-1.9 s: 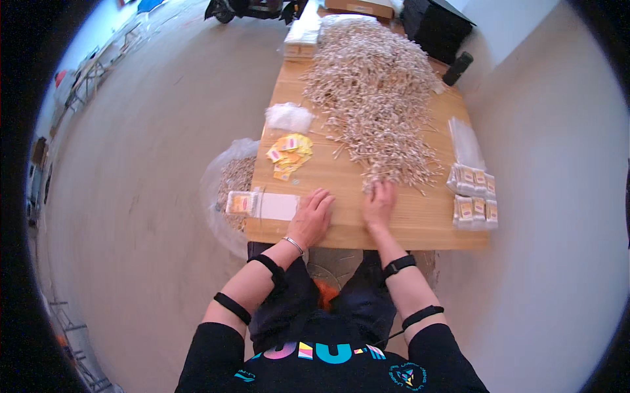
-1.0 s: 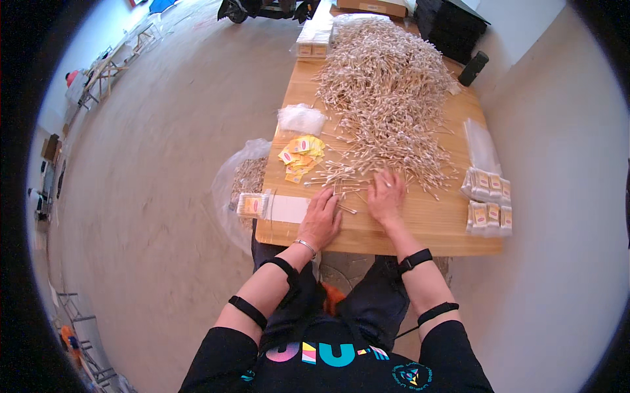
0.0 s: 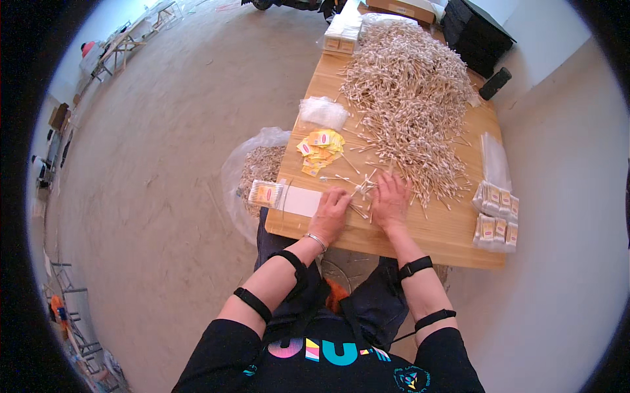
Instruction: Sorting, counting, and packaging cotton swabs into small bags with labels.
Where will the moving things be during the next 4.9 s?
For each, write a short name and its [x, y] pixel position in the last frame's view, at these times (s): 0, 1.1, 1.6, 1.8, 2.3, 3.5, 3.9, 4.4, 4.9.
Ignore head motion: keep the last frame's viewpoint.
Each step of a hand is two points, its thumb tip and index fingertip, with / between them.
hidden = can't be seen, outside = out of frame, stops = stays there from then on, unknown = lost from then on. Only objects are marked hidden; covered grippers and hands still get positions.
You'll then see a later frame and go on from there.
small bunch of cotton swabs: [361, 190] [350, 197] [355, 204] [354, 202] [351, 205] [354, 209] [348, 203] [344, 203] [339, 201]
left hand: [344, 208]/[350, 198] [347, 202]/[345, 195] [349, 207]/[350, 203] [350, 207]/[351, 196] [350, 208]/[348, 189] [353, 215]/[352, 196] [352, 214]/[348, 188] [334, 201]/[338, 181] [327, 192]/[330, 177]
right hand: [373, 192]/[378, 177] [386, 202]/[389, 199] [373, 195]/[375, 192] [357, 197]/[358, 196] [372, 184]/[378, 182] [393, 217]/[396, 212] [363, 200]/[359, 196] [355, 198]/[370, 178] [334, 215]/[353, 184]

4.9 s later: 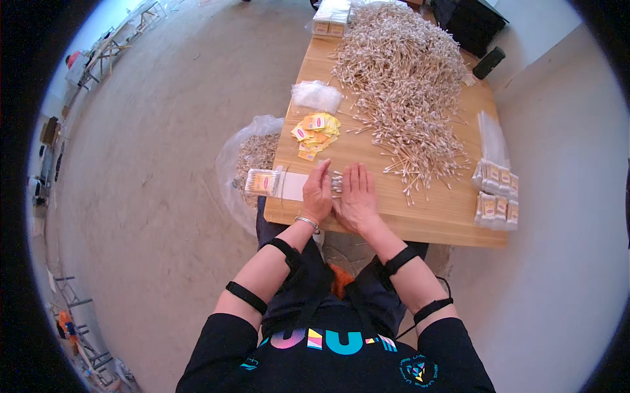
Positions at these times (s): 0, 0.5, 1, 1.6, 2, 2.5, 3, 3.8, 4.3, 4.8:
small bunch of cotton swabs: [339, 185] [353, 191] [354, 193] [355, 193] [353, 193] [354, 190] [342, 189] [343, 185] [337, 185] [343, 184]
left hand: [326, 176]/[328, 161] [351, 194]/[350, 173] [355, 200]/[353, 176] [356, 194]/[353, 168] [356, 193]/[349, 171] [350, 193]/[348, 171] [322, 167]/[328, 157] [320, 164]/[329, 155] [316, 165]/[326, 156] [321, 165]/[329, 156]
right hand: [334, 199]/[352, 167] [367, 192]/[385, 168] [385, 169]/[384, 166] [376, 180]/[370, 173] [395, 173]/[394, 170] [364, 188]/[360, 179] [360, 178]/[362, 163] [359, 178]/[370, 158] [339, 194]/[351, 167] [337, 199]/[357, 168]

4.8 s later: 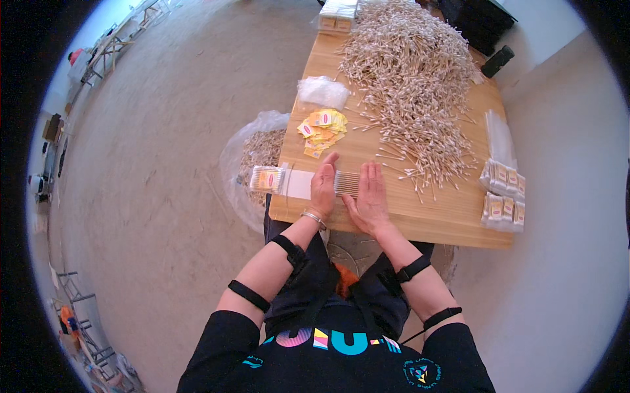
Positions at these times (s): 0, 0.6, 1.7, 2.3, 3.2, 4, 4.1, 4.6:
right hand: [341, 197]/[362, 166] [356, 184]/[372, 160] [339, 203]/[354, 172] [345, 198]/[358, 167] [334, 206]/[354, 172] [335, 194]/[352, 162] unknown

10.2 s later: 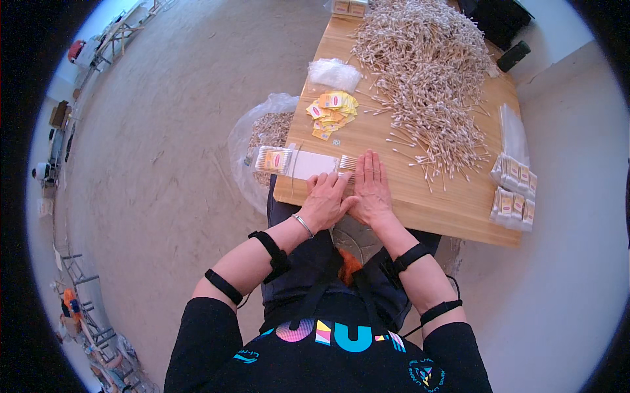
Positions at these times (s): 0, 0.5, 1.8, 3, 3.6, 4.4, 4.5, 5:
small bunch of cotton swabs: [349, 167] [350, 168] [353, 170] [317, 167] [310, 167] [300, 166] stops
left hand: [355, 199]/[351, 169] [356, 195]/[351, 167] [346, 182]/[348, 159] [304, 149]/[310, 139] [291, 153]/[290, 135] [268, 147]/[275, 141] stops

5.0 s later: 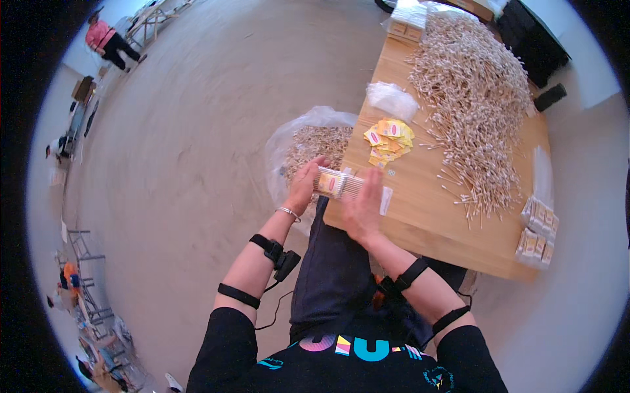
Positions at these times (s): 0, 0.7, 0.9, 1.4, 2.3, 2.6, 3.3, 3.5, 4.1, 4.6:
small clear swab bag with yellow label: [330, 183] [332, 183] [329, 182] [324, 180] [319, 178] [316, 178] [319, 180] [321, 179] [321, 174] [316, 173]
left hand: [314, 162]/[323, 157] [319, 162]/[331, 158] [310, 166]/[318, 162] [323, 180]/[323, 182] [335, 180]/[333, 177] [325, 180]/[324, 177] [325, 184]/[324, 182] [327, 181]/[326, 182] [327, 167]/[330, 170] [322, 167]/[324, 177]
right hand: [339, 197]/[366, 170] [338, 177]/[350, 154] [337, 177]/[345, 157] [337, 179]/[337, 157] [331, 176]/[330, 162] [330, 176]/[328, 164] [330, 171]/[329, 161] [332, 171]/[331, 160] [328, 173]/[332, 159] [323, 174]/[328, 157]

